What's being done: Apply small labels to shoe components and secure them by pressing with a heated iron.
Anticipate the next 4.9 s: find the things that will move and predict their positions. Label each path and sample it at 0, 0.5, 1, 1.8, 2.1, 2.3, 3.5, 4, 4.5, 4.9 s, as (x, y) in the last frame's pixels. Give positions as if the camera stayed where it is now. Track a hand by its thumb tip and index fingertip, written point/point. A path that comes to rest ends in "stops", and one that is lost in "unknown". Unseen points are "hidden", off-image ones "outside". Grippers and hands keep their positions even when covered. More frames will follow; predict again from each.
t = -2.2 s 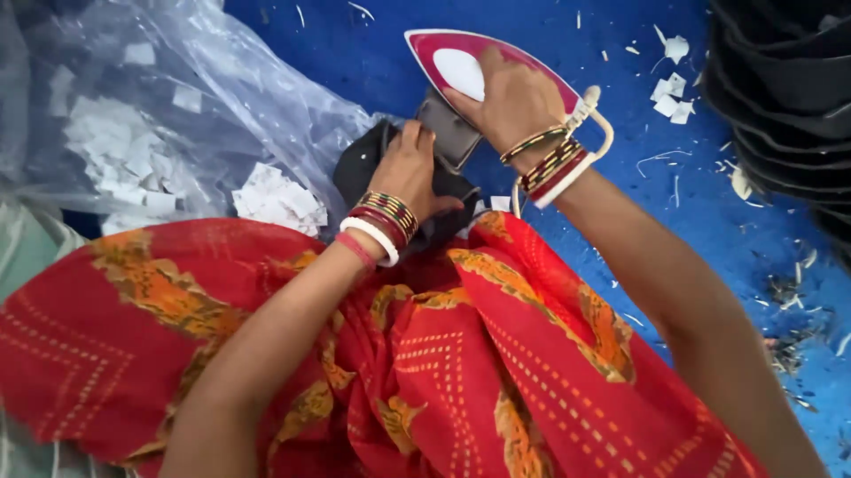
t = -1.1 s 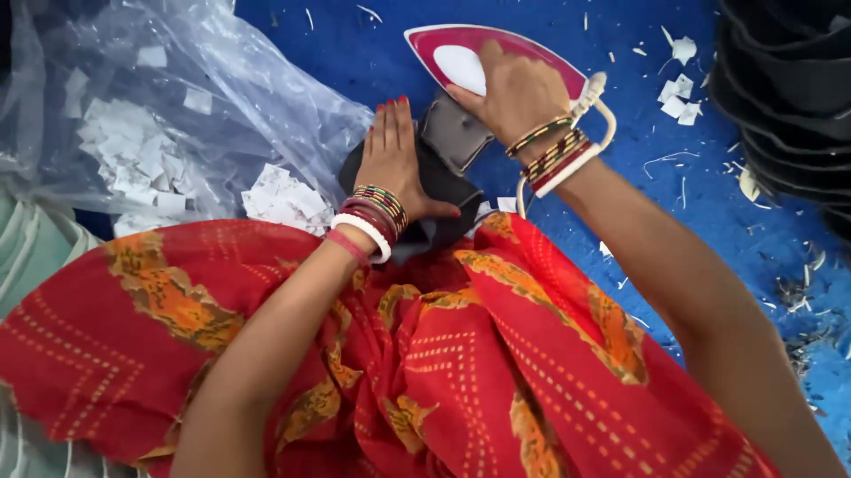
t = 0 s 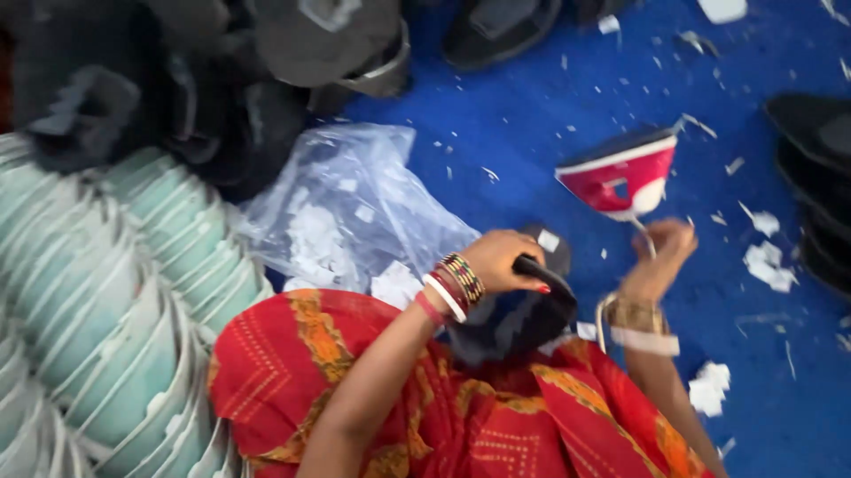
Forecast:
pink and white electric iron: (620, 177) (620, 177) (620, 177) (620, 177) (620, 177) (620, 177) (620, 177) (620, 177) (550, 198) (542, 174)
black shoe upper with grey tongue: (328, 33) outside outside (494, 258) (496, 262) (489, 261) stops
left hand: (543, 293)/(534, 270) (319, 43)/(321, 0) outside (506, 294)/(519, 249) (515, 293)/(525, 256) (520, 292)/(515, 248) (527, 285)/(518, 221) (532, 284)/(519, 222) (530, 283)/(517, 225) (524, 281)/(508, 237)

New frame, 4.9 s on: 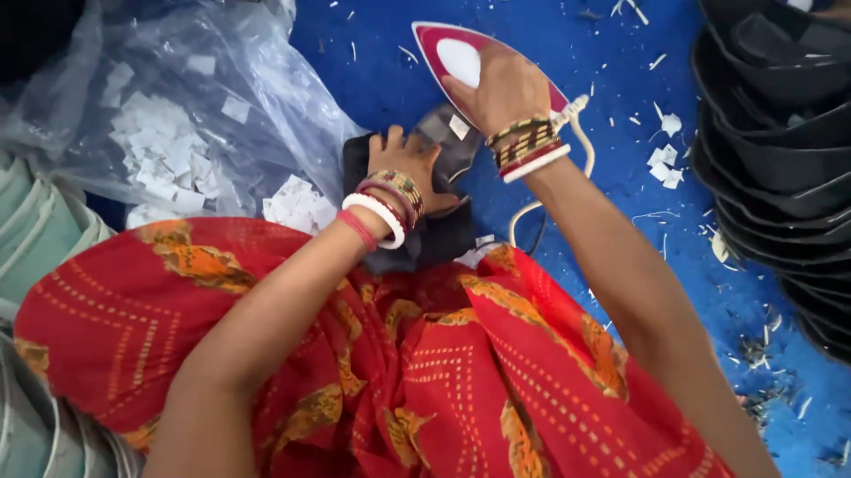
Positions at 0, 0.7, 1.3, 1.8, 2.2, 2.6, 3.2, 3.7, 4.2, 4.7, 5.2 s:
pink and white electric iron: (489, 77) (476, 97) (480, 129) (463, 58) (572, 153) (601, 146) stops
black shoe upper with grey tongue: (412, 190) (413, 189) (416, 195) (413, 188) (426, 204) (512, 272) hidden hidden hidden hidden hidden
black shoe upper with grey tongue: hidden hidden (585, 0) (585, 0) (585, 0) (585, 0) outside (420, 86) (403, 207) (399, 179) (407, 183)
left hand: (453, 208)/(434, 152) (459, 203)/(429, 159) (460, 202)/(433, 154) (436, 215)/(425, 142) (444, 172)/(446, 151) (573, 272)/(577, 246) outside (373, 139)/(370, 58) (483, 194)/(442, 68) (421, 228)/(444, 190) (439, 230)/(449, 185)
right hand: (446, 84)/(487, 67) (441, 102)/(472, 79) (449, 127)/(474, 106) (490, 46)/(495, 41) (631, 177)/(608, 154) (541, 291)/(560, 242) (692, 408)/(704, 398) (484, 172)/(497, 127) (404, 249)/(390, 216) (464, 172)/(451, 138) (490, 262)/(492, 245)

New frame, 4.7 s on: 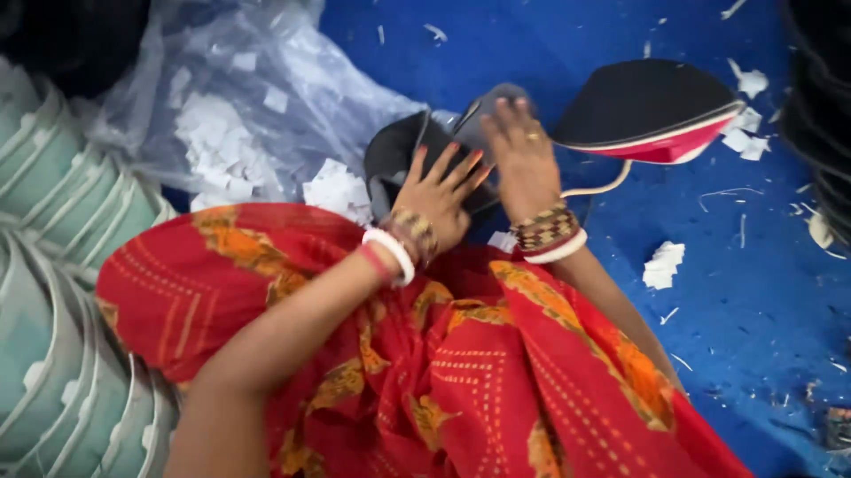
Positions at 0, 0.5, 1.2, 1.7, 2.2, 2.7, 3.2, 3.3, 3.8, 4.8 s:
pink and white electric iron: (648, 113) (648, 113) (648, 113) (648, 113) (648, 113) (648, 113) (648, 113) (648, 113) (575, 117) (513, 108)
black shoe upper with grey tongue: (439, 157) (448, 160) (450, 158) (447, 160) (440, 170) (431, 179) (435, 185) (437, 184) (439, 180) (426, 180)
small white label: hidden hidden hidden (531, 229) (519, 169) (492, 126) (500, 128) (500, 129) (500, 131) hidden
left hand: (459, 208)/(483, 169) (477, 210)/(489, 163) (477, 209)/(490, 160) (476, 209)/(488, 159) (476, 202)/(482, 161) (476, 205)/(490, 137) (479, 198)/(492, 134) (478, 198)/(492, 134) (482, 206)/(491, 135) (479, 187)/(479, 164)
right hand: (503, 150)/(489, 115) (531, 242)/(533, 225) (531, 234)/(535, 227) (540, 236)/(533, 225) (515, 174)/(508, 158) (500, 128)/(493, 109) (624, 203)/(668, 192) (647, 188)/(693, 172) (565, 104)/(600, 97) (468, 128)/(508, 104)

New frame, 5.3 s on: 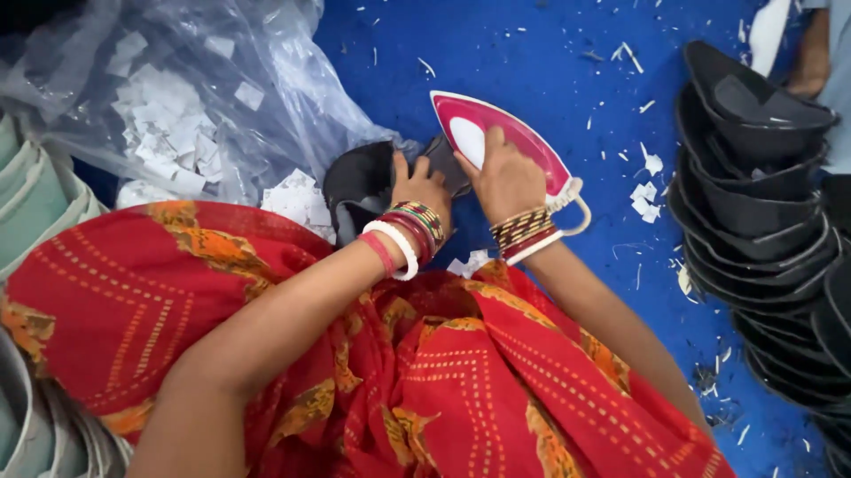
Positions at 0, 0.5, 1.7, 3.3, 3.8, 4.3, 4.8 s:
pink and white electric iron: (499, 146) (491, 140) (549, 65) (566, 118) stops
black shoe upper with grey tongue: (386, 193) (387, 192) (415, 181) hidden hidden hidden hidden
black shoe upper with grey tongue: hidden hidden hidden hidden (409, 182) (420, 177) (432, 184)
left hand: (443, 215)/(439, 194) (446, 220)/(442, 191) (431, 226)/(418, 120) unknown
right hand: (454, 147)/(493, 133) (458, 126)/(499, 111) (609, 76)/(584, 62) (602, 242)/(579, 205) (443, 161)/(453, 146) (476, 254)/(479, 243) (499, 253)/(499, 237)

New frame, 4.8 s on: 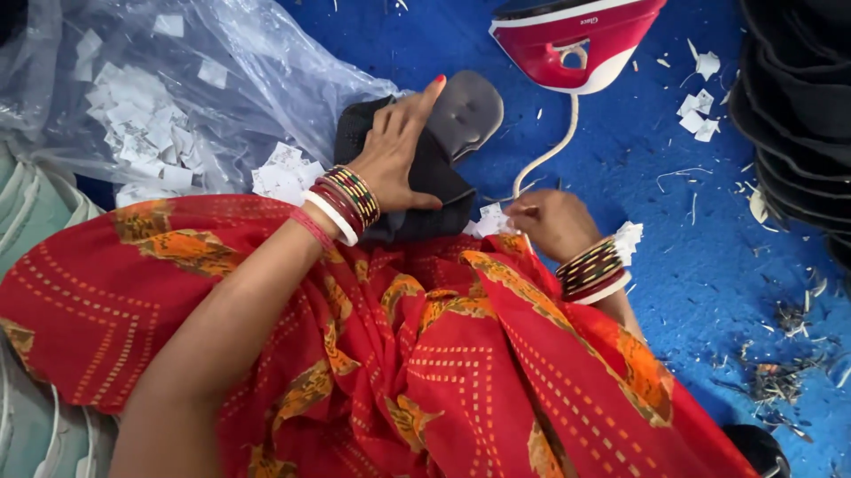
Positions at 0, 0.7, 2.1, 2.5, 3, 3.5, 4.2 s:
pink and white electric iron: (576, 40) (576, 40) (576, 40) (576, 40) (546, 56) (492, 80) (456, 79)
black shoe upper with grey tongue: (415, 162) (397, 170) (397, 168) (395, 166) (400, 175) (396, 170) (395, 170)
small white label: (507, 212) (457, 108) (458, 105) (459, 107) (458, 116) (454, 114) hidden
left hand: (438, 205)/(439, 85) (452, 190)/(448, 113) (453, 190)/(450, 108) (452, 190)/(448, 108) (454, 191)/(447, 113) (452, 187)/(443, 118) (455, 193)/(431, 143)
right hand: (510, 219)/(509, 201) (461, 105)/(466, 101) (465, 108)/(470, 98) (466, 115)/(478, 108) (545, 68)/(558, 52) (445, 85)/(493, 64) (425, 78)/(466, 52)

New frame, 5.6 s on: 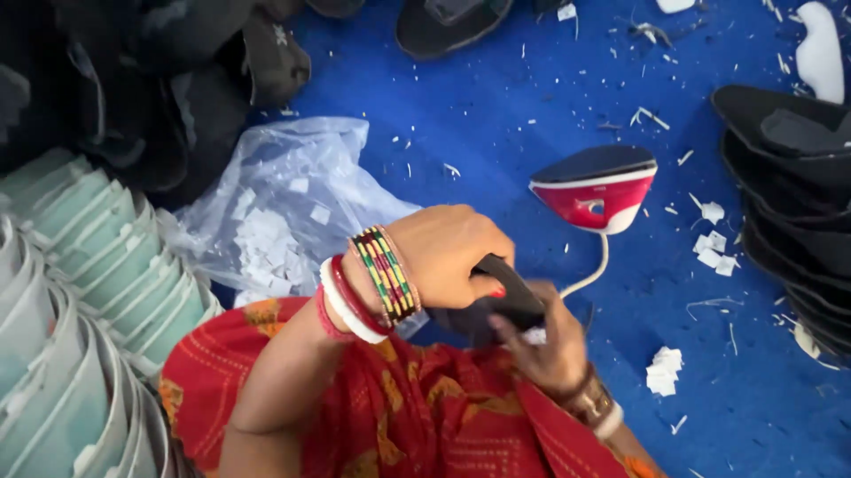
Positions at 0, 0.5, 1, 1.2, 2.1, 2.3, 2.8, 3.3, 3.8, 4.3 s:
black shoe upper with grey tongue: (452, 20) outside (449, 8) (399, 34) (459, 290) (456, 289) (460, 275) (468, 289) (462, 290) (458, 289)
small white label: hidden hidden hidden hidden hidden hidden hidden (481, 256) (504, 244) (503, 242)
left hand: (498, 286)/(497, 273) (442, 15)/(383, 7) (424, 98)/(440, 79) (345, 12)/outside (469, 315)/(484, 272) (477, 305)/(482, 278) (489, 307)/(485, 268) (489, 311)/(494, 277) (484, 305)/(494, 245) (485, 303)/(495, 244)

